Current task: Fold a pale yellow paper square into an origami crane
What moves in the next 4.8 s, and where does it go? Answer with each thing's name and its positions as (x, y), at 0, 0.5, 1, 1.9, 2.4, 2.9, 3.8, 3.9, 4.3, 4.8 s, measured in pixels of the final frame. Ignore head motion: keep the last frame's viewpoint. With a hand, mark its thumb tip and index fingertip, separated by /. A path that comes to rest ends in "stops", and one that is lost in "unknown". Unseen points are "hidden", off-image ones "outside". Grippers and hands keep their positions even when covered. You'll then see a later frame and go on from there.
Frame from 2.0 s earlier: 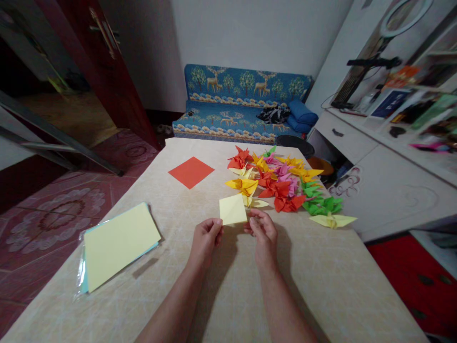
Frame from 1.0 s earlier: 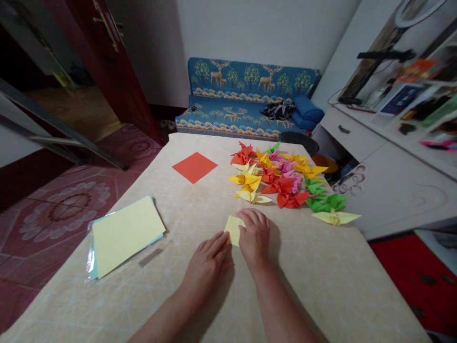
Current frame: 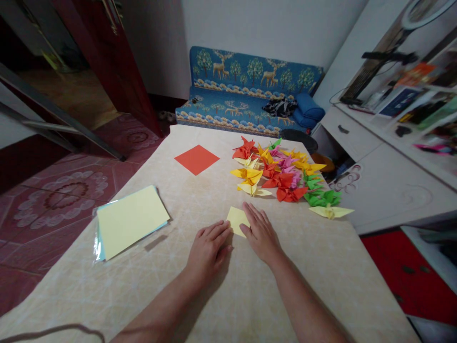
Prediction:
folded pale yellow origami paper: (239, 222) (235, 236) (235, 235) (236, 234) (235, 235) (235, 234) (234, 233) (234, 233) (237, 239) (237, 239)
left hand: (230, 246)/(236, 229) (224, 246)/(231, 236) (230, 250)/(231, 237) (228, 245)/(230, 243) (220, 249)/(227, 247) (222, 245)/(227, 246) (221, 246)/(227, 247) (222, 247)/(227, 247) (231, 248)/(235, 241) (226, 246)/(230, 246)
right hand: (244, 225)/(244, 204) (246, 239)/(238, 221) (251, 251)/(242, 233) (246, 245)/(238, 241) (242, 238)/(241, 239) (242, 236)/(241, 238) (243, 231)/(243, 236) (244, 231)/(243, 235) (247, 238)/(244, 242) (247, 241)/(247, 246)

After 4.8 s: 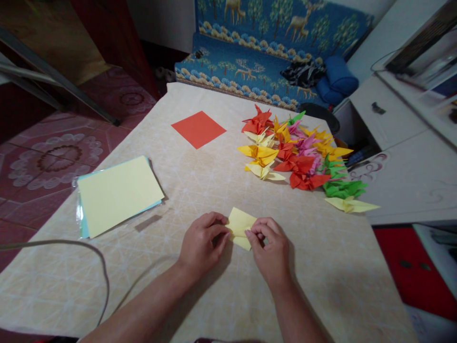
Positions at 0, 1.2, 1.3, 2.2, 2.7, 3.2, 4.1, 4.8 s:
left hand: (227, 234)/(232, 235) (227, 233)/(229, 236) (227, 233)/(228, 236) (221, 238)/(239, 232) (222, 238)/(240, 233) (226, 238)/(241, 232) (227, 238)/(239, 236) (233, 233)/(230, 213)
right hand: (252, 230)/(252, 236) (251, 227)/(252, 235) (251, 227)/(252, 235) (257, 229)/(256, 228) (254, 230)/(255, 226) (255, 230)/(254, 227) (258, 225)/(258, 219) (249, 226)/(251, 222)

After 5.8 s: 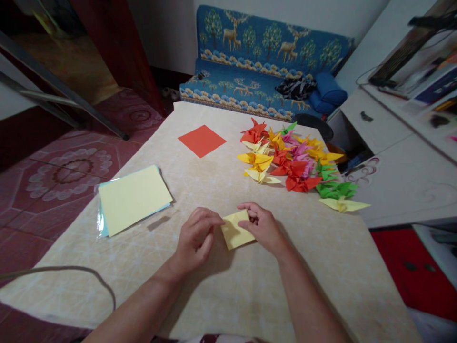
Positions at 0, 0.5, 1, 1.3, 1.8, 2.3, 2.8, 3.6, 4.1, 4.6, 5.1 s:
left hand: (216, 231)/(226, 226) (233, 252)/(238, 235) (227, 247)/(240, 236) (220, 240)/(238, 230) (235, 251)/(241, 234) (229, 242)/(240, 237) (231, 242)/(238, 232) (230, 238)/(238, 232) (232, 235)/(238, 234) (227, 236)/(232, 235) (230, 234)/(232, 234)
right hand: (240, 223)/(238, 210) (248, 240)/(244, 226) (247, 237)/(244, 228) (246, 238)/(243, 230) (243, 236)/(239, 226) (242, 242)/(238, 236) (245, 233)/(238, 233) (244, 234)/(239, 234) (243, 239)/(240, 232) (251, 233)/(248, 232) (249, 231)/(248, 234)

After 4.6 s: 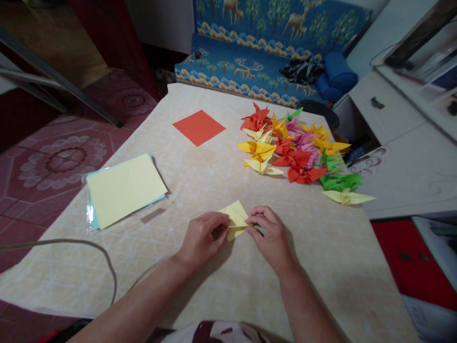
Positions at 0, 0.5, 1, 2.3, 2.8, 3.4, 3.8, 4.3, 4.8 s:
left hand: (225, 229)/(230, 227) (228, 227)/(230, 226) (227, 225)/(229, 225) (226, 223)/(226, 224) (225, 223)/(232, 215) (226, 221)/(233, 215) (227, 222)/(234, 216) (229, 217)/(230, 219) (229, 219)/(229, 220)

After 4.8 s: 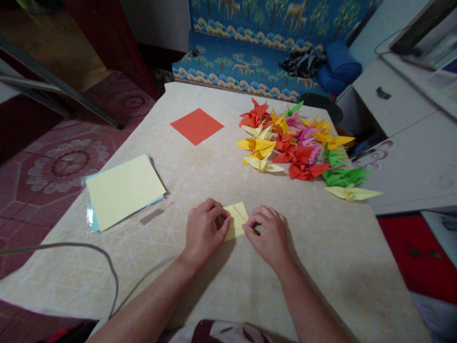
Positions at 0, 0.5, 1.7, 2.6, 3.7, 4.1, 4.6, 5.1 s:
folded pale yellow origami paper: (235, 220) (235, 220) (235, 222) (239, 174) (252, 196) (252, 198) (245, 191) (251, 190)
left hand: (229, 218)/(228, 219) (229, 218)/(227, 219) (225, 218)/(227, 212) (236, 183)/(238, 190) (252, 197)/(250, 202) (256, 204)/(253, 203) (252, 200)/(250, 191) (251, 199)/(234, 176)
right hand: (249, 224)/(250, 229) (249, 225)/(251, 231) (252, 228)/(250, 228) (244, 190)/(252, 186) (254, 190)/(251, 193) (256, 189)/(255, 196) (253, 188)/(260, 183) (259, 188)/(269, 184)

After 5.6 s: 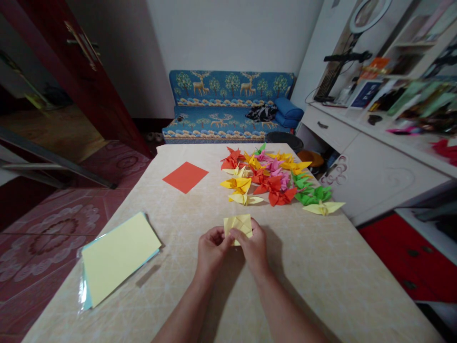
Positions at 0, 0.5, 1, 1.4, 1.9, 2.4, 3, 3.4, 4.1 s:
folded pale yellow origami paper: (238, 229) (242, 234) (231, 227) (231, 236) (229, 237) (223, 234) (223, 234) (231, 237) (230, 242)
left hand: (236, 234)/(232, 233) (242, 240)/(239, 238) (229, 229)/(227, 220) (235, 240)/(232, 221) (226, 230)/(229, 222) (219, 225)/(225, 220) (220, 225)/(226, 221) (232, 242)/(234, 224) (225, 226)/(233, 227)
right hand: (234, 228)/(237, 223) (247, 222)/(244, 230) (236, 228)/(239, 221) (233, 230)/(238, 217) (241, 222)/(238, 223) (239, 237)/(234, 224) (237, 240)/(230, 234) (240, 234)/(235, 229) (235, 235)/(231, 229)

